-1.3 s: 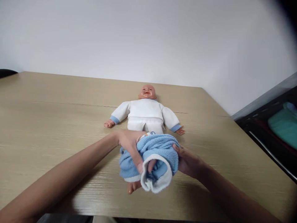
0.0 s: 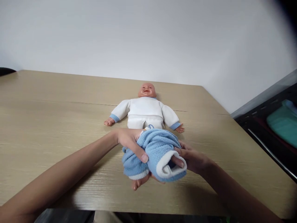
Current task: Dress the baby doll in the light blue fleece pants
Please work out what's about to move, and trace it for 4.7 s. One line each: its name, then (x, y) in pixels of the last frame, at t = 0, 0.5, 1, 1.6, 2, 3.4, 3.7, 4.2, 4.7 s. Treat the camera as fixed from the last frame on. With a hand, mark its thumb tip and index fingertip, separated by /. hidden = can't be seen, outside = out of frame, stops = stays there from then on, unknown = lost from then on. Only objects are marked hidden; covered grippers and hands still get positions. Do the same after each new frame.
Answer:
light blue fleece pants: (153, 153) (152, 151) (156, 168) (157, 172) (157, 169) (149, 158) (146, 156) (141, 154) (143, 152)
left hand: (143, 167)/(154, 160) (142, 176)/(157, 164) (151, 193)/(156, 185) (150, 173)/(153, 153) (151, 175)/(159, 150) (152, 170)/(146, 157) (136, 167)/(139, 144) (133, 140)/(129, 134) (127, 146)/(127, 139)
right hand: (174, 152)/(170, 157) (167, 149)/(160, 143) (161, 178)/(159, 175) (166, 181)/(167, 168) (168, 174)/(164, 165) (166, 163)/(163, 154) (167, 157)/(165, 151) (162, 148)/(161, 144) (161, 137)/(161, 138)

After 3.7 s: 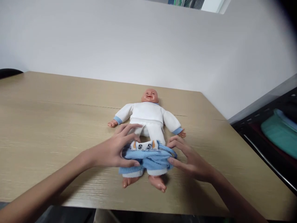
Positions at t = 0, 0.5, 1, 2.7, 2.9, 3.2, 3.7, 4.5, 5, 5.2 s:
light blue fleece pants: (148, 157) (144, 155) (145, 154) (148, 143) (147, 144) (149, 144) (149, 144) (148, 141) stops
left hand: (140, 167)/(142, 146) (137, 142)/(133, 136) (131, 147)/(130, 141) (133, 118)/(134, 122) (130, 122)/(131, 126) (131, 128)/(135, 126) (131, 118)/(132, 120) (133, 119)/(132, 123) (134, 115)/(131, 117) (133, 114)/(132, 116)
right hand: (169, 159)/(166, 153) (164, 150)/(163, 147) (163, 140)/(162, 141) (166, 118)/(160, 121) (164, 125)/(161, 125) (167, 129)/(162, 123) (168, 122)/(160, 121) (163, 125)/(164, 128) (167, 121)/(164, 120) (168, 120)/(165, 119)

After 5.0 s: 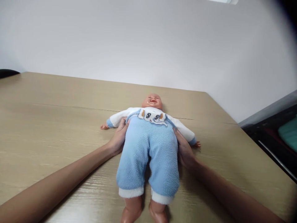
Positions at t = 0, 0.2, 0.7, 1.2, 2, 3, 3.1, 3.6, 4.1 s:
left hand: (134, 120)/(132, 121) (134, 119)/(132, 121) (134, 122)/(136, 123) (134, 114)/(133, 119) (130, 116)/(130, 119) (124, 111)/(122, 116) (126, 109)/(123, 114) (137, 109)/(134, 109) (144, 104)/(143, 107)
right hand: (173, 127)/(168, 125) (173, 126)/(169, 124) (172, 128)/(172, 130) (170, 116)/(173, 121) (125, 113)/(121, 111) (134, 113)/(140, 117) (134, 112)/(139, 115) (142, 108)/(145, 110) (145, 105)/(150, 108)

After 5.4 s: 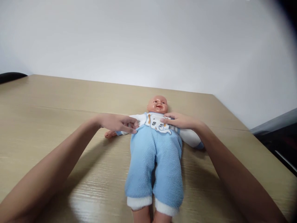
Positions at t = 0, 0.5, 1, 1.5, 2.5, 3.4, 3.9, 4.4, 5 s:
left hand: (138, 136)/(134, 133) (137, 135)/(133, 131) (141, 137)/(131, 130) (167, 122)/(162, 116) (173, 120)/(176, 116) (174, 119)/(171, 119) (169, 117)/(170, 115) (167, 118)/(169, 115) (171, 118)/(170, 117)
right hand: (159, 121)/(161, 124) (159, 120)/(161, 124) (160, 121)/(162, 122) (194, 147)/(195, 136) (179, 132)/(176, 127) (179, 122)/(180, 126) unknown

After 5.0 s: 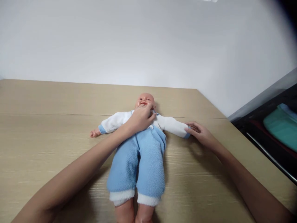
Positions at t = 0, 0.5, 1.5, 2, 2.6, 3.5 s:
left hand: (155, 114)/(154, 112) (164, 120)/(162, 119) (162, 126)/(162, 124) (162, 128)/(157, 126) (163, 128)/(161, 125) (171, 134)/(177, 122)
right hand: (184, 127)/(184, 125) (162, 138)/(161, 137) (164, 132)/(165, 130) (164, 132)/(165, 134) (163, 133)/(166, 135) (178, 135)/(184, 123)

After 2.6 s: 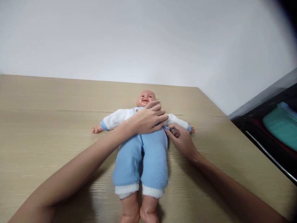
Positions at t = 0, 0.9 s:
left hand: (165, 125)/(163, 122) (173, 130)/(179, 119)
right hand: (165, 129)/(167, 132) (179, 132)/(186, 120)

